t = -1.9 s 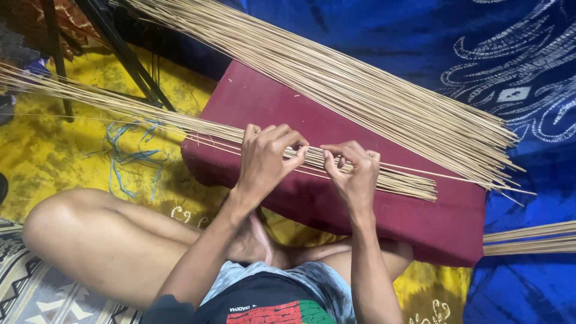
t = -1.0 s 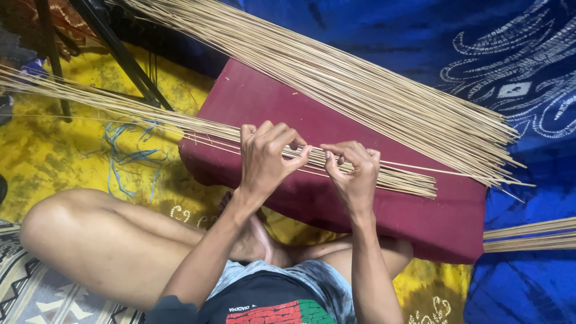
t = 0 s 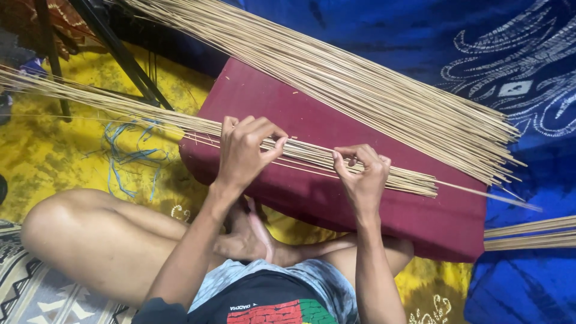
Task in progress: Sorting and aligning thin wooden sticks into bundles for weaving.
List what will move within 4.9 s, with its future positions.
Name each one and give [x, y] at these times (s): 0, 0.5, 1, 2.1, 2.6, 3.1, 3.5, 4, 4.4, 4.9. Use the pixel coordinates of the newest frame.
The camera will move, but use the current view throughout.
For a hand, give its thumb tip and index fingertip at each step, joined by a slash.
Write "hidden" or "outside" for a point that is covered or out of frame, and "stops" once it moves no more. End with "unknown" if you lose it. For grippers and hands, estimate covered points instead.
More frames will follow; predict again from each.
single thin wooden stick: [311, 145] [308, 137] [305, 138] [284, 134] [260, 138] [241, 134] [243, 132] hidden hidden hidden
small bundle of thin wooden sticks: [216, 130] [216, 130] [216, 130] [216, 130] [216, 130] [216, 130] [216, 130] [219, 130] [224, 134] [227, 135]
left hand: [283, 139]/[282, 138] [258, 132]/[260, 129] [260, 131]/[262, 129] [203, 109]/[202, 106] [225, 129]/[225, 127] [227, 133]/[224, 132] [235, 139]/[234, 136] [268, 148]/[271, 142] [274, 160]/[277, 141] [280, 160]/[279, 143]
right hand: [332, 155]/[333, 153] [335, 150]/[335, 145] [324, 147]/[322, 142] [310, 146]/[308, 142] [314, 154]/[312, 152] [312, 155]/[310, 152] [313, 155]/[311, 152] [315, 157]/[315, 153] [299, 172]/[310, 142] [307, 166]/[312, 150]

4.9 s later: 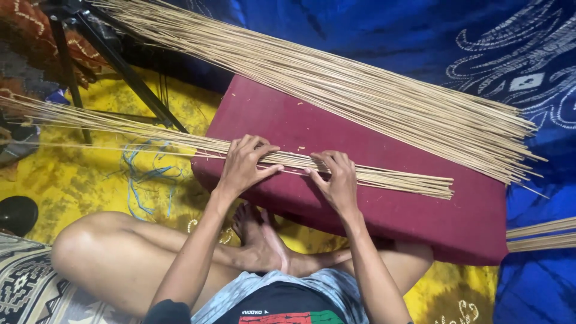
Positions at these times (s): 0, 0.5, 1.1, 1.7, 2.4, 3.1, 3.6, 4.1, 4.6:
small bundle of thin wooden sticks: [223, 148] [244, 154] stops
left hand: [279, 168]/[278, 151] [312, 103]/[323, 84] [319, 91]/[322, 76] [317, 96]/[320, 85] [319, 102]/[322, 77] [320, 103]/[320, 82] [320, 106]/[319, 83] [321, 107]/[319, 84] [316, 102]/[320, 83]
right hand: [306, 172]/[311, 156] [350, 119]/[368, 92] [359, 109]/[374, 91] [356, 115]/[372, 103] [351, 112]/[377, 86] [354, 114]/[370, 98] [353, 116]/[369, 98] [350, 117]/[368, 95] [347, 113]/[367, 94]

